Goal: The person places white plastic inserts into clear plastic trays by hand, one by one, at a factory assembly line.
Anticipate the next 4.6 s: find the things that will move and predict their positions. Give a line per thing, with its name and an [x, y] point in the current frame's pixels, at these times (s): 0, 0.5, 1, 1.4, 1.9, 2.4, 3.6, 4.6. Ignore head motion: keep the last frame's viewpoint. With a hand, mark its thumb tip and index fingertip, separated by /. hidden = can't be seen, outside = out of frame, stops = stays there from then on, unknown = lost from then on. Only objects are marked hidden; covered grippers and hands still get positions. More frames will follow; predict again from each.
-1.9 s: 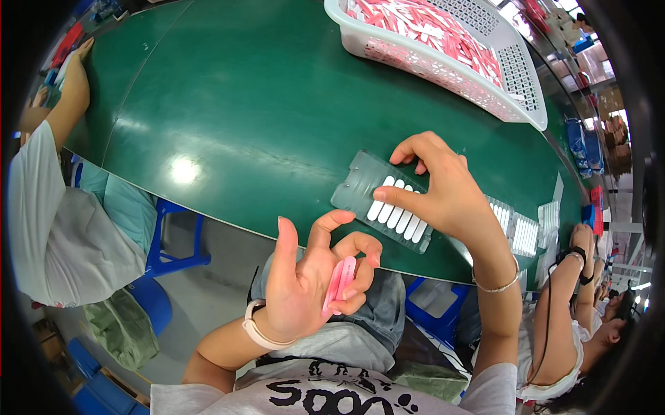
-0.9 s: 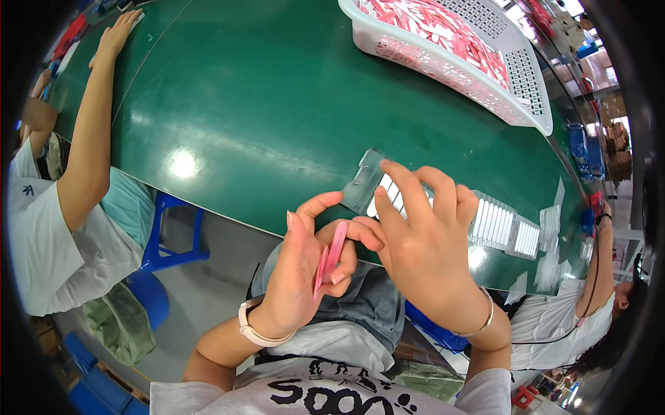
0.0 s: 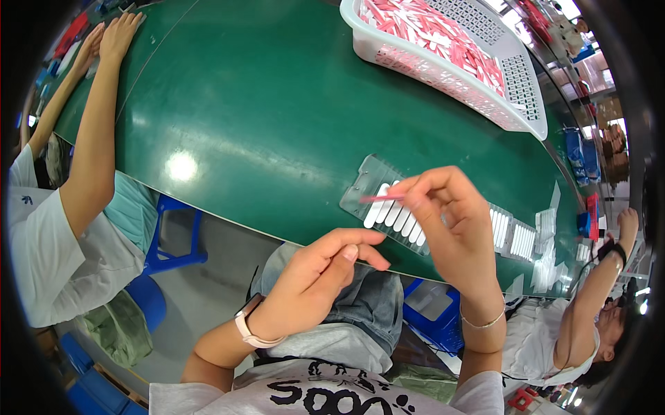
clear plastic tray: [389, 205] [389, 205] [395, 203] [398, 204] [434, 213] [490, 219] [498, 216] [498, 216]
clear plastic tray: [497, 227] [497, 227] [497, 227] [497, 227] [490, 239] [530, 236] stops
clear plastic tray: hidden hidden [543, 224] [543, 224] [543, 224] [543, 224] [547, 188] [449, 232]
white insert with pink back: [388, 205] [388, 205] [388, 202] [388, 200] [432, 212] [491, 215] hidden hidden
white insert with pink back: [376, 206] [376, 206] [377, 203] [379, 193] [424, 208] [485, 210] hidden hidden
white insert with pink back: [382, 198] [375, 192] [377, 191] [379, 188] [428, 209] [491, 211] hidden hidden
left hand: [356, 250]/[379, 229] [329, 201]/[334, 182] [364, 189]/[365, 149] [367, 202]/[362, 155] [414, 235]/[406, 166] [473, 223]/[471, 173] [472, 123]/[467, 144] [412, 162]/[420, 180]
right hand: [404, 198]/[408, 198] [367, 226]/[368, 216] [356, 242]/[376, 211] [381, 248]/[410, 192] [469, 261]/[492, 213] [522, 238]/[536, 204] [532, 214]/[553, 174] [399, 271]/[429, 244]

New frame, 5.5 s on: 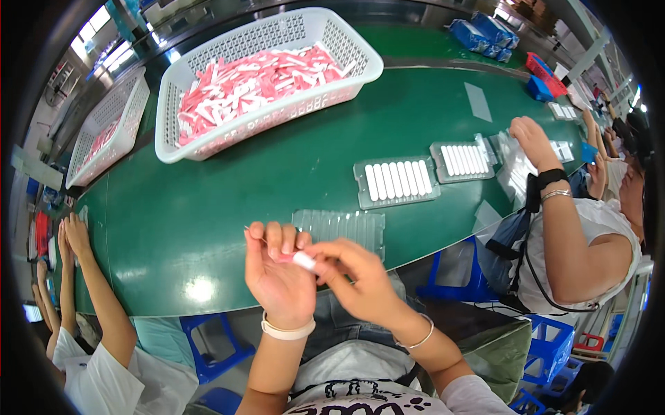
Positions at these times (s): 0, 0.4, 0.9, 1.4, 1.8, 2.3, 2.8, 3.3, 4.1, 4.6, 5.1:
bunch of pink-and-white inserts: [286, 257] [254, 261] [311, 288] [363, 308] [302, 311] [304, 309] [306, 307] [308, 304] [310, 305] [324, 286] [330, 295]
white insert with pink back: [304, 260] [354, 286] [408, 266] [387, 222] [379, 223] [374, 240] [373, 231] [369, 234] stops
white insert with pink back: hidden hidden hidden [394, 275] [349, 287] [360, 321] [363, 310] [346, 287] [363, 226] [365, 217] [358, 238]
left hand: [245, 228]/[259, 235] [254, 250]/[266, 265] [383, 296]/[392, 262] [372, 290]/[374, 276] [336, 299]/[333, 288] [331, 314]/[340, 306] [335, 305]/[343, 299] [346, 290]/[345, 280] [298, 261]/[336, 290] [331, 284]/[351, 288] [324, 282]/[348, 309]
right hand: [321, 265]/[312, 248] [346, 277]/[347, 271] [389, 270]/[399, 263] [395, 232]/[390, 219] [379, 227]/[379, 210] [378, 239]/[373, 205] [380, 231]/[376, 206] [344, 299]/[340, 283] [368, 226]/[372, 195] [366, 220]/[376, 197] [356, 241]/[359, 225]

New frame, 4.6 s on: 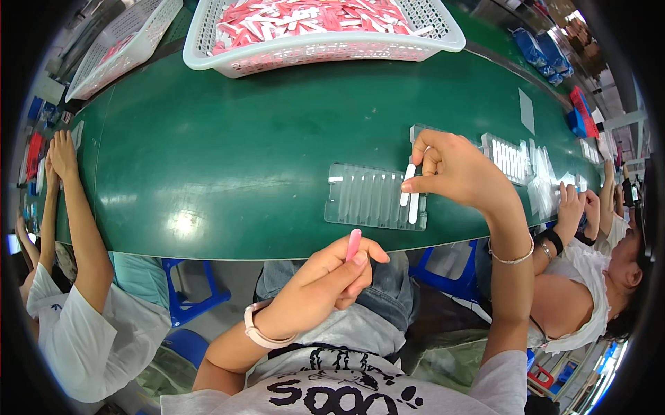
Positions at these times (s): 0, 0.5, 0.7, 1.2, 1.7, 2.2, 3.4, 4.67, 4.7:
bunch of pink-and-white inserts: [352, 252] [360, 264] hidden hidden hidden hidden hidden hidden hidden
white insert with pink back: [407, 185] [405, 202] stops
white insert with pink back: hidden [363, 260] [368, 271] [402, 202] [396, 200] stops
white insert with pink back: hidden hidden hidden [319, 270] [316, 261] [383, 263] [398, 186] [387, 197] [387, 197]
left hand: [363, 252]/[381, 260] [357, 248]/[378, 284] [363, 258]/[378, 293] [274, 192]/[310, 212] [251, 187]/[295, 190] [348, 238]/[364, 237] [260, 33]/[263, 21] [385, 38]/[383, 27] [382, 33]/[382, 22]
right hand: [407, 189]/[421, 167] [398, 209]/[404, 193] [384, 264]/[367, 253] [407, 195]/[415, 188] [382, 233]/[380, 206] [407, 270]/[415, 255] [392, 191]/[389, 189] [423, 232]/[434, 201] [426, 232]/[437, 202]

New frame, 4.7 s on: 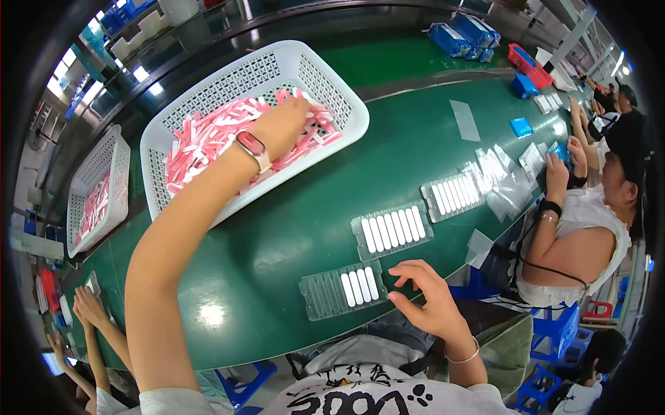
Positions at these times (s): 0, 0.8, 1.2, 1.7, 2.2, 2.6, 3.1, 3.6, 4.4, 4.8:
bunch of pink-and-white inserts: hidden [235, 91] [322, 305] [313, 308] [300, 309] [323, 322] [290, 336] [291, 363] [292, 354] [316, 360]
white insert with pink back: hidden hidden [326, 313] [321, 315] [337, 296] [328, 293] stops
white insert with pink back: hidden hidden [322, 295] [313, 304] [296, 304] [327, 315] [340, 296] [330, 289] stops
white insert with pink back: hidden hidden hidden hidden hidden hidden [295, 307] [311, 340] [321, 294] [322, 291]
left hand: [303, 122]/[299, 110] [242, 100]/[256, 103] [333, 314]/[334, 301] [316, 316]/[326, 310] [303, 319]/[314, 307] [327, 328]/[336, 322] [286, 320]/[294, 334] [294, 348]/[293, 368] [301, 338]/[292, 361] [319, 342]/[317, 359]
right hand: [393, 296]/[392, 273] [398, 302]/[397, 289] [337, 310]/[329, 285] [339, 301]/[339, 300] [354, 318]/[348, 298] [341, 316]/[338, 307] [347, 321]/[343, 305] [320, 331]/[303, 325] [338, 317]/[324, 304] [317, 343]/[316, 340]

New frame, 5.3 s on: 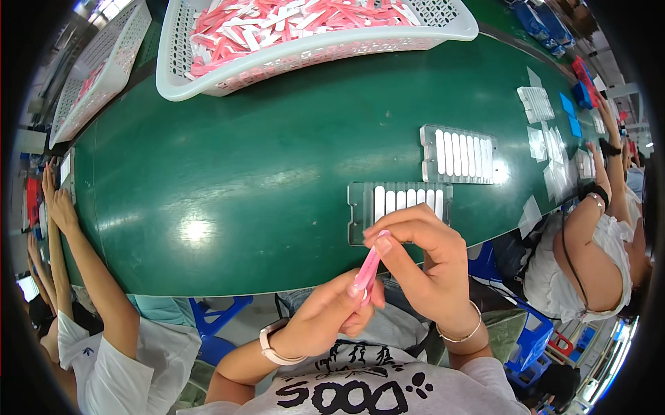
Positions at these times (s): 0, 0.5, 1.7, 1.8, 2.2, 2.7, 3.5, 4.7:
clear plastic tray: [459, 155] [459, 155] [459, 155] [459, 155] [459, 155] [464, 156] [498, 165] [530, 142]
clear plastic tray: [399, 211] [399, 211] [403, 214] [403, 212] [403, 215] [479, 134] stops
bunch of pink-and-white inserts: [361, 289] [330, 264] [321, 243] [319, 241] [309, 227] [304, 236] [377, 191] [428, 172]
white insert with pink back: [439, 205] [439, 205] [444, 210] [444, 208] [444, 214] [503, 136] stops
white insert with pink back: [430, 202] [430, 202] [436, 212] [435, 210] [434, 215] [496, 135] stops
white insert with pink back: [421, 199] [421, 199] [426, 214] [424, 213] [424, 215] [490, 134] stops
white insert with pink back: [412, 199] [412, 199] [417, 214] [415, 213] [415, 215] [486, 134] stops
white insert with pink back: [401, 202] [401, 202] [407, 215] [405, 214] [405, 217] [480, 133] stops
white insert with pink back: [391, 204] [391, 204] [394, 214] [392, 213] [394, 216] [476, 133] stops
white insert with pink back: [379, 206] [379, 206] [383, 215] [382, 214] [384, 217] [471, 133] stops
white insert with pink back: [371, 260] [363, 216] [374, 216] [373, 215] [375, 218] [464, 132] stops
left hand: [355, 279]/[381, 301] [326, 270]/[340, 290] [318, 248]/[332, 269] [317, 246]/[331, 268] [305, 237]/[322, 255] [301, 246]/[313, 264] [376, 202]/[371, 216] [428, 181]/[421, 195]
right hand: [378, 244]/[373, 243] [378, 257]/[374, 241] [361, 289]/[388, 208] [359, 293]/[387, 212] [370, 278]/[398, 209] [455, 187]/[463, 133] [498, 189]/[489, 145] [518, 157]/[516, 136]

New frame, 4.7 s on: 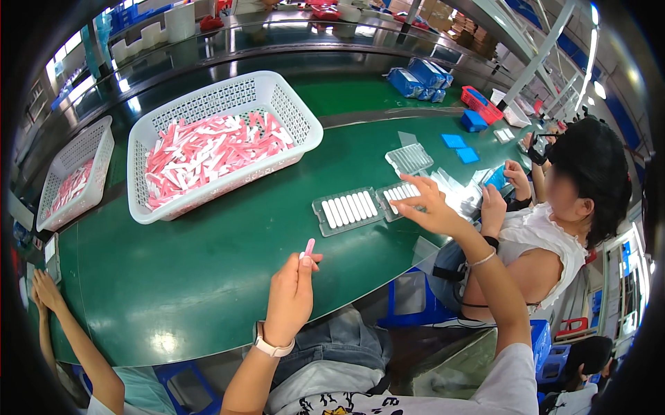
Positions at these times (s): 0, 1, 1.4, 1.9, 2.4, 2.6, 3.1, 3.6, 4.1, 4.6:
clear plastic tray: [409, 159] [316, 275] [313, 270] stops
bunch of pink-and-white inserts: [308, 251] [244, 267] [251, 258] [256, 254] [281, 278] [291, 287] [318, 309] [292, 318] [307, 320] [297, 322]
white insert with pink back: hidden hidden hidden [255, 250] [282, 271] [293, 279] [324, 300] [340, 261] stops
left hand: [306, 257]/[311, 269] [247, 266]/[265, 275] [253, 261]/[268, 271] [258, 257]/[272, 268] unknown
right hand: [401, 212]/[396, 196] [344, 293]/[326, 251] [411, 208]/[414, 196] [420, 198]/[414, 192] [417, 203]/[417, 186] [414, 208]/[418, 188] [342, 298]/[333, 282] [346, 281]/[347, 265] [345, 290]/[350, 263] [335, 309]/[330, 302]

